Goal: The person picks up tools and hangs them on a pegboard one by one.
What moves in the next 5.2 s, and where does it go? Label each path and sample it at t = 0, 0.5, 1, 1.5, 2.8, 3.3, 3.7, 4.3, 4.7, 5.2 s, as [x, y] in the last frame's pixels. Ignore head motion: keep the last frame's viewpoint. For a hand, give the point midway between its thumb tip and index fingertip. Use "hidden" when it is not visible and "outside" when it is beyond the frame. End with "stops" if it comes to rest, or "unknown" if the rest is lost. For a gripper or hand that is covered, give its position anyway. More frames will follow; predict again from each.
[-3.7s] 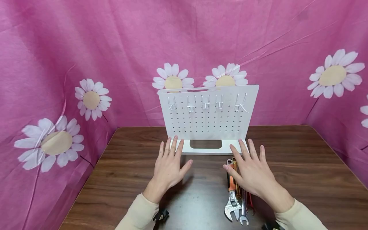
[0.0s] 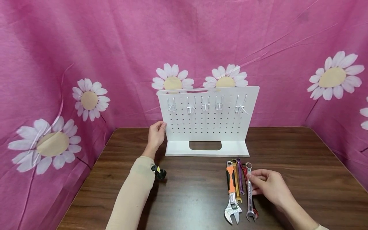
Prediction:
silver combination wrench: [250, 191] [247, 187] [238, 180] [227, 173] [202, 158] [191, 152] [185, 147] [178, 137] [174, 133] [172, 132]
right hand: [253, 178] [252, 174] [242, 168] [230, 162] [205, 147] [194, 142] [187, 137] [179, 127] [175, 123] [173, 121]

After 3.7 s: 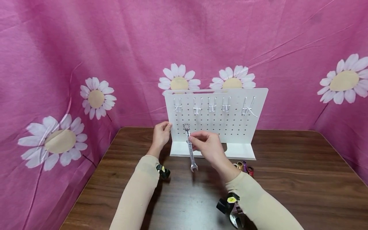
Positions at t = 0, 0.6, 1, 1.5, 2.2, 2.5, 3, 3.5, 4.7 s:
silver combination wrench: [190, 148] [184, 138] [180, 133] [178, 132] [178, 131] [179, 127] [180, 123] [179, 120] [179, 120]
right hand: [193, 138] [185, 128] [181, 123] [179, 122] [180, 121] [181, 119] [182, 117] [186, 121] [213, 136]

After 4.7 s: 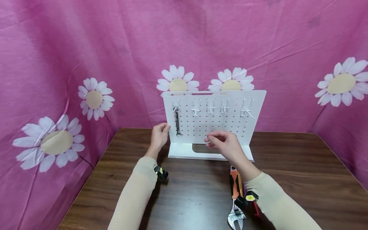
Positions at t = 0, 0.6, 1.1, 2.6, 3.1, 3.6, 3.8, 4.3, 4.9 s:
red ratchet wrench: [254, 201] [254, 201] [254, 201] [254, 201] [253, 196] [256, 196] [257, 195] [258, 192] [253, 182]
right hand: [212, 137] [227, 146] [239, 155] [258, 188] [256, 192] [259, 191] [259, 189] [260, 186] [256, 176]

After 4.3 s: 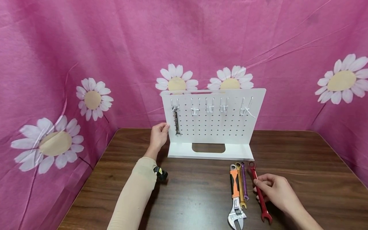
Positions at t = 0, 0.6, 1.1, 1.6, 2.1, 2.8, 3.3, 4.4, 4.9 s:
red ratchet wrench: [259, 191] [254, 182] [246, 175] [237, 168] [224, 161] [212, 152] [206, 144] [200, 138] [200, 138]
right hand: [261, 185] [257, 175] [248, 168] [238, 161] [227, 156] [215, 147] [209, 141] [202, 134] [202, 134]

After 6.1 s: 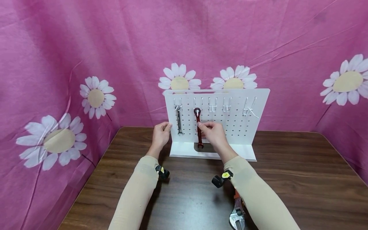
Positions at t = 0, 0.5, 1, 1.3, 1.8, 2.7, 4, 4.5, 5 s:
right hand: [202, 125] [202, 125] [212, 132] [220, 136] [227, 140] [236, 153] [249, 172] [252, 177] [251, 178]

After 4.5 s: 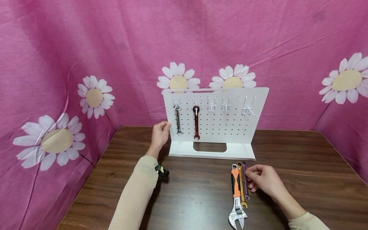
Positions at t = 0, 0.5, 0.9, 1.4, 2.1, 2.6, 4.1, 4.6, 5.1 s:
purple wrench: [246, 180] [245, 180] [247, 180] [249, 180] [249, 174] [243, 166] [227, 146] [217, 138] [213, 131]
right hand: [251, 176] [250, 177] [251, 178] [252, 177] [251, 170] [245, 161] [229, 140] [221, 133] [217, 126]

